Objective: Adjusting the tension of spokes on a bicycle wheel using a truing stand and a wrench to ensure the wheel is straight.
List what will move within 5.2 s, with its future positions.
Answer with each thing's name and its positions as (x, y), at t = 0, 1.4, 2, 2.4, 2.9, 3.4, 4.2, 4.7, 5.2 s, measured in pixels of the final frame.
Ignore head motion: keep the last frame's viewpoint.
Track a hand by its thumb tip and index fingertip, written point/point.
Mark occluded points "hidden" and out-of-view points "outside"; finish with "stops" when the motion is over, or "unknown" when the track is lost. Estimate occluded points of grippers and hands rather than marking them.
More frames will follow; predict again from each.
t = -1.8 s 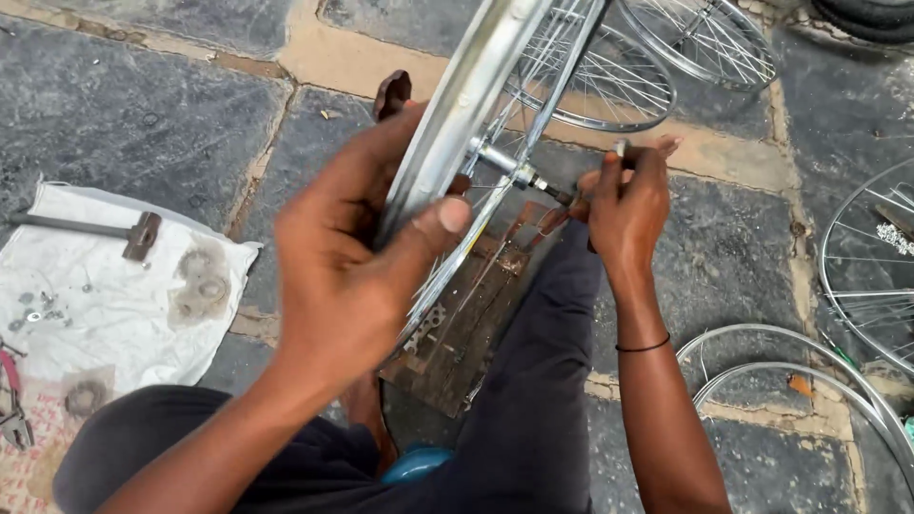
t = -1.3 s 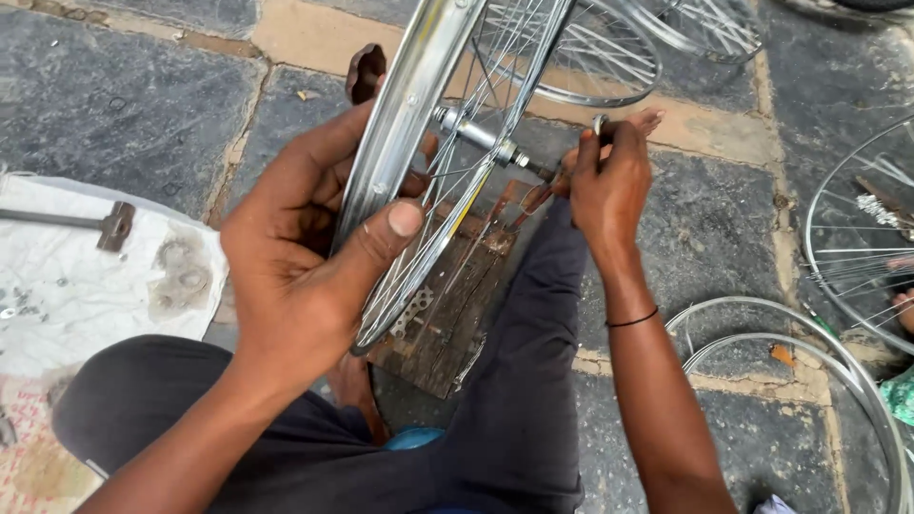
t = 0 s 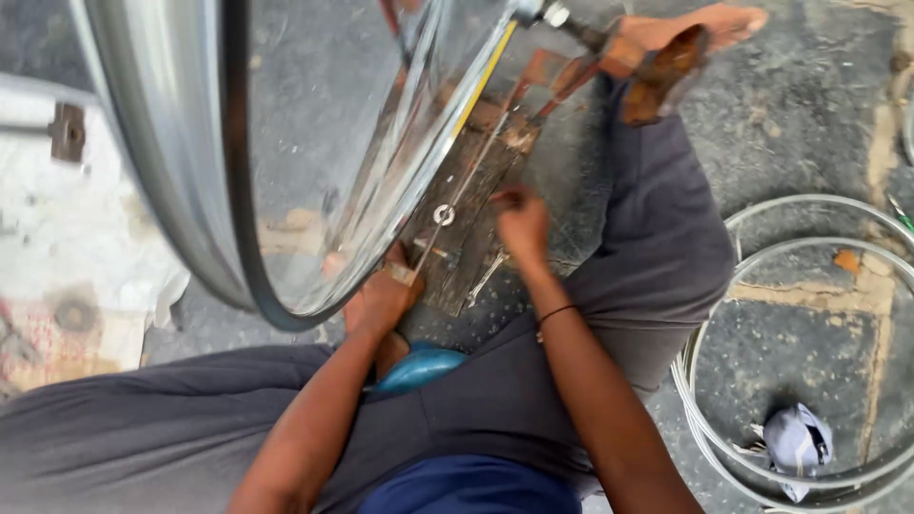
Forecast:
double open-ended spanner: (486, 278) (472, 295) (469, 302) (464, 310) (462, 313) (462, 314) (472, 336) (479, 336) (522, 327)
left hand: (406, 270)/(383, 230) outside outside outside outside outside (365, 78)/outside (357, 13)/(390, 42) (397, 74)/(397, 5)
right hand: (500, 198)/(497, 197) (472, 264)/(463, 267) (466, 271)/(456, 274) (462, 278)/(449, 282) (460, 282)/(448, 285) (461, 285)/(450, 288) (476, 310)/(461, 307) (488, 312)/(468, 305) (526, 312)/(510, 266)

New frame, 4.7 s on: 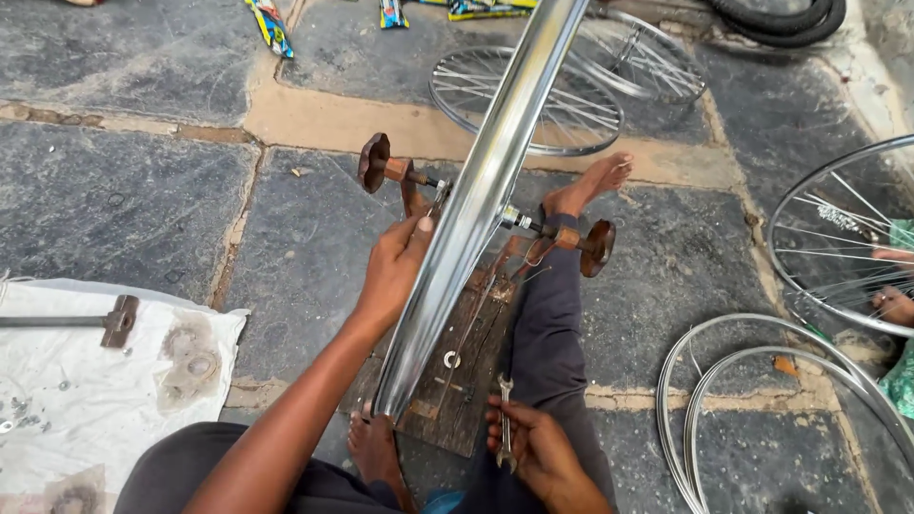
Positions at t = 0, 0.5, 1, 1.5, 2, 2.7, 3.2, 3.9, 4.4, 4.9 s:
double open-ended spanner: (506, 424) (548, 355) (544, 337) (516, 282) (521, 267) (559, 210) (529, 238) (518, 231) (507, 231) (507, 322)
flat multi-hole wrench: (438, 203) hidden hidden hidden hidden hidden hidden hidden (429, 223) hidden
left hand: (428, 222)/(436, 231) (443, 247)/(439, 213) (429, 240)/(430, 248) (436, 239)/(437, 226) (427, 253)/(427, 254) (429, 264)/(430, 261) (423, 259)/(424, 260) (426, 233)/(443, 251) (422, 231)/(441, 256) (403, 232)/(413, 236)
right hand: (508, 405)/(491, 403) (542, 374)/(524, 351) (522, 381)/(516, 369) (506, 331)/(502, 305) (498, 312)/(500, 299) (526, 257)/(522, 239) (509, 283)/(480, 294) (507, 269)/(487, 289) (510, 263)/(498, 279) (485, 349)/(474, 361)

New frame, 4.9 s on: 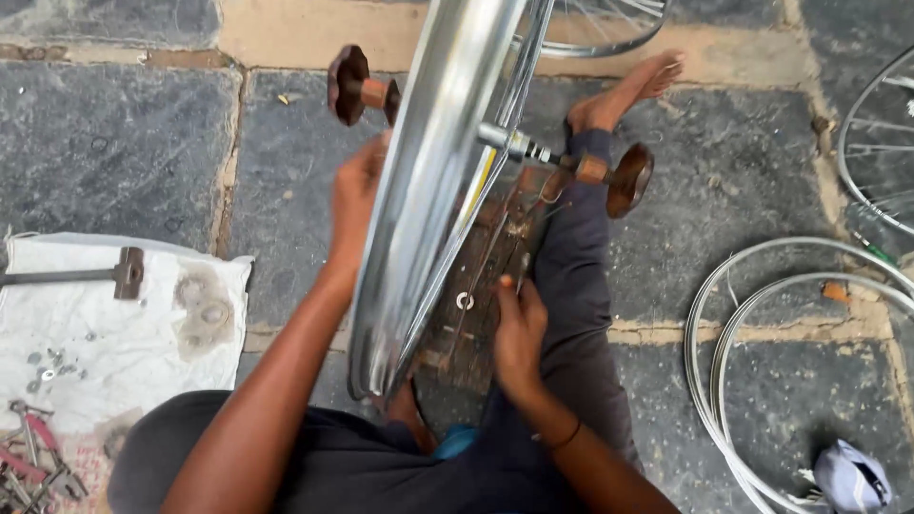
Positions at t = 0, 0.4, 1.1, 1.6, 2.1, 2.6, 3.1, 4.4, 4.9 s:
chrome spoked bicycle wheel with yellow label: (460, 136) (460, 136) (460, 136) (460, 136) (460, 136) (460, 136) (460, 136) (398, 152) (403, 155)
small round spoke key: (466, 301) (466, 301) (457, 282) (450, 268) (418, 285) (419, 287) (416, 287) (420, 291) (421, 291)
double open-ended spanner: (523, 274) (469, 256) stops
left hand: (398, 144)/(414, 149) (298, 227)/(294, 237) (328, 206)/(320, 198) (365, 287)/(359, 275) (366, 282)/(362, 282) (366, 289)/(369, 295) (394, 334)/(376, 316) (398, 336)/(384, 320) (389, 338)/(378, 331)
right hand: (507, 279)/(496, 292) (467, 290)/(460, 276) (487, 252)/(490, 257) (449, 277)/(458, 275) (418, 293)/(432, 289) (417, 292)/(433, 297) stops

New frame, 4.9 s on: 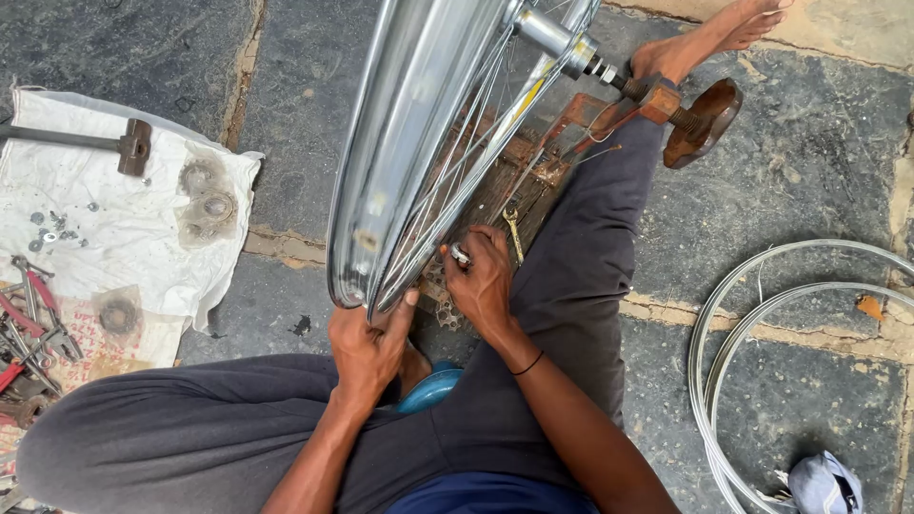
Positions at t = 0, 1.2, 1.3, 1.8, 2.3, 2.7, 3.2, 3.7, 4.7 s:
chrome spoked bicycle wheel with yellow label: (471, 86) outside outside outside outside (555, 5) outside (519, 29) (550, 21)
small round spoke key: (460, 254) (453, 120) (443, 119) (502, 152) (493, 142) (502, 154) (549, 128) (534, 151) (497, 209)
left hand: (412, 295)/(402, 285) (409, 249)/(343, 123) (414, 250)/(347, 119) (446, 252)/(383, 127) (418, 260)/(330, 85) (446, 264)/(382, 121) (377, 376)/(197, 65) (417, 260)/(376, 174) (433, 242)/(375, 152)
right hand: (446, 249)/(461, 258) (426, 160)/(480, 86) (426, 149)/(459, 74) (466, 131)/(495, 113) (457, 171)/(454, 100) (460, 134)/(483, 107) (538, 178)/(570, 132) (434, 205)/(393, 116) (357, 244)/(446, 205)

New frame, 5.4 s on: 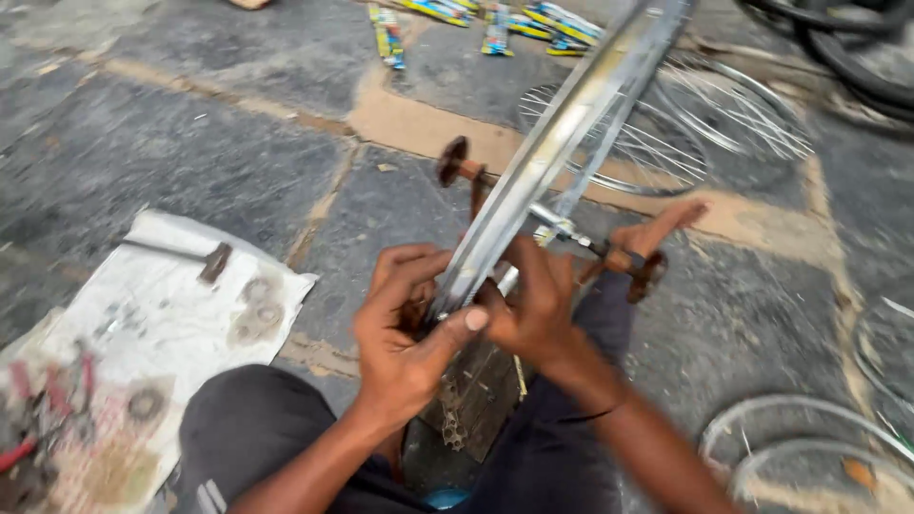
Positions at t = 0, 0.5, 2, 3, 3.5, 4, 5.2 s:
chrome spoked bicycle wheel with yellow label: (533, 207) (515, 200) (518, 206) (519, 204) (498, 217) (496, 222) (522, 249)
small round spoke key: (506, 280) hidden (486, 295) hidden hidden (553, 261) hidden
left hand: (475, 311)/(450, 259) (460, 334)/(403, 225) (475, 332)/(459, 267) (470, 329)/(438, 261) (475, 273)/(439, 208) (531, 167)/(521, 152) (435, 414)/(423, 405)
right hand: (472, 271)/(476, 236) (524, 204)/(520, 188) (466, 299)/(487, 267) (453, 291)/(485, 266) (489, 251)/(493, 232) (557, 281)/(569, 280) (459, 378)/(492, 403)

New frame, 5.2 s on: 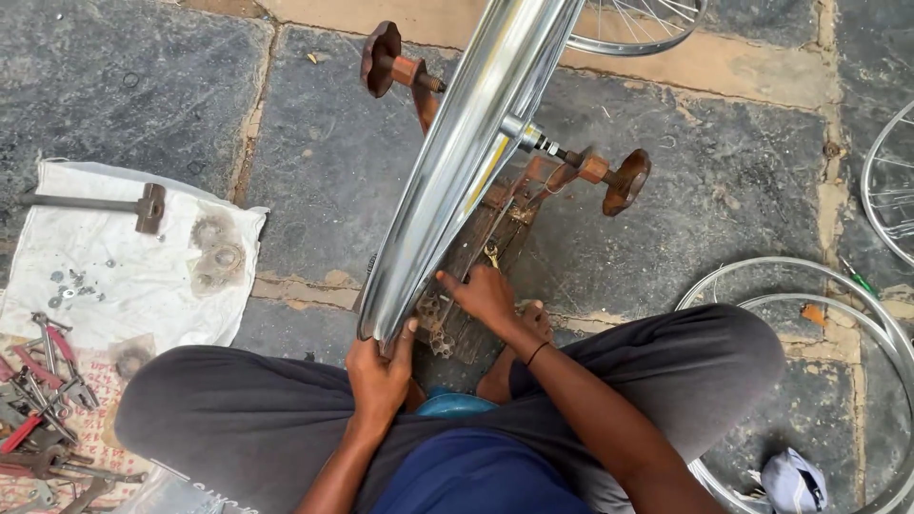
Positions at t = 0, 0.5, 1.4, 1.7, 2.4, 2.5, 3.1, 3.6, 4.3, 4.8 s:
chrome spoked bicycle wheel with yellow label: (493, 126) (484, 112) (481, 117) (485, 106) (484, 116) (490, 121) (477, 122) (474, 106) (482, 130) (466, 124)
small round spoke key: hidden hidden hidden (461, 181) (450, 222) (447, 238) (454, 211) (489, 175) (461, 208) (450, 196)
left hand: (410, 324)/(397, 316) (406, 323)/(392, 324) (402, 333)/(358, 285) (422, 255)/(378, 184) (431, 257)/(404, 188) (438, 265)/(424, 191) (417, 256)/(375, 188) (414, 302)/(338, 179) (422, 260)/(373, 190) (416, 260)/(390, 184)
right hand: (438, 276)/(475, 296) (438, 273)/(474, 296) (410, 326)/(418, 287) (453, 210)/(468, 169) (418, 223)/(444, 184) (429, 234)/(452, 188) (408, 215)/(410, 173) (486, 193)/(493, 163) (418, 213)/(408, 165) (432, 213)/(431, 167)

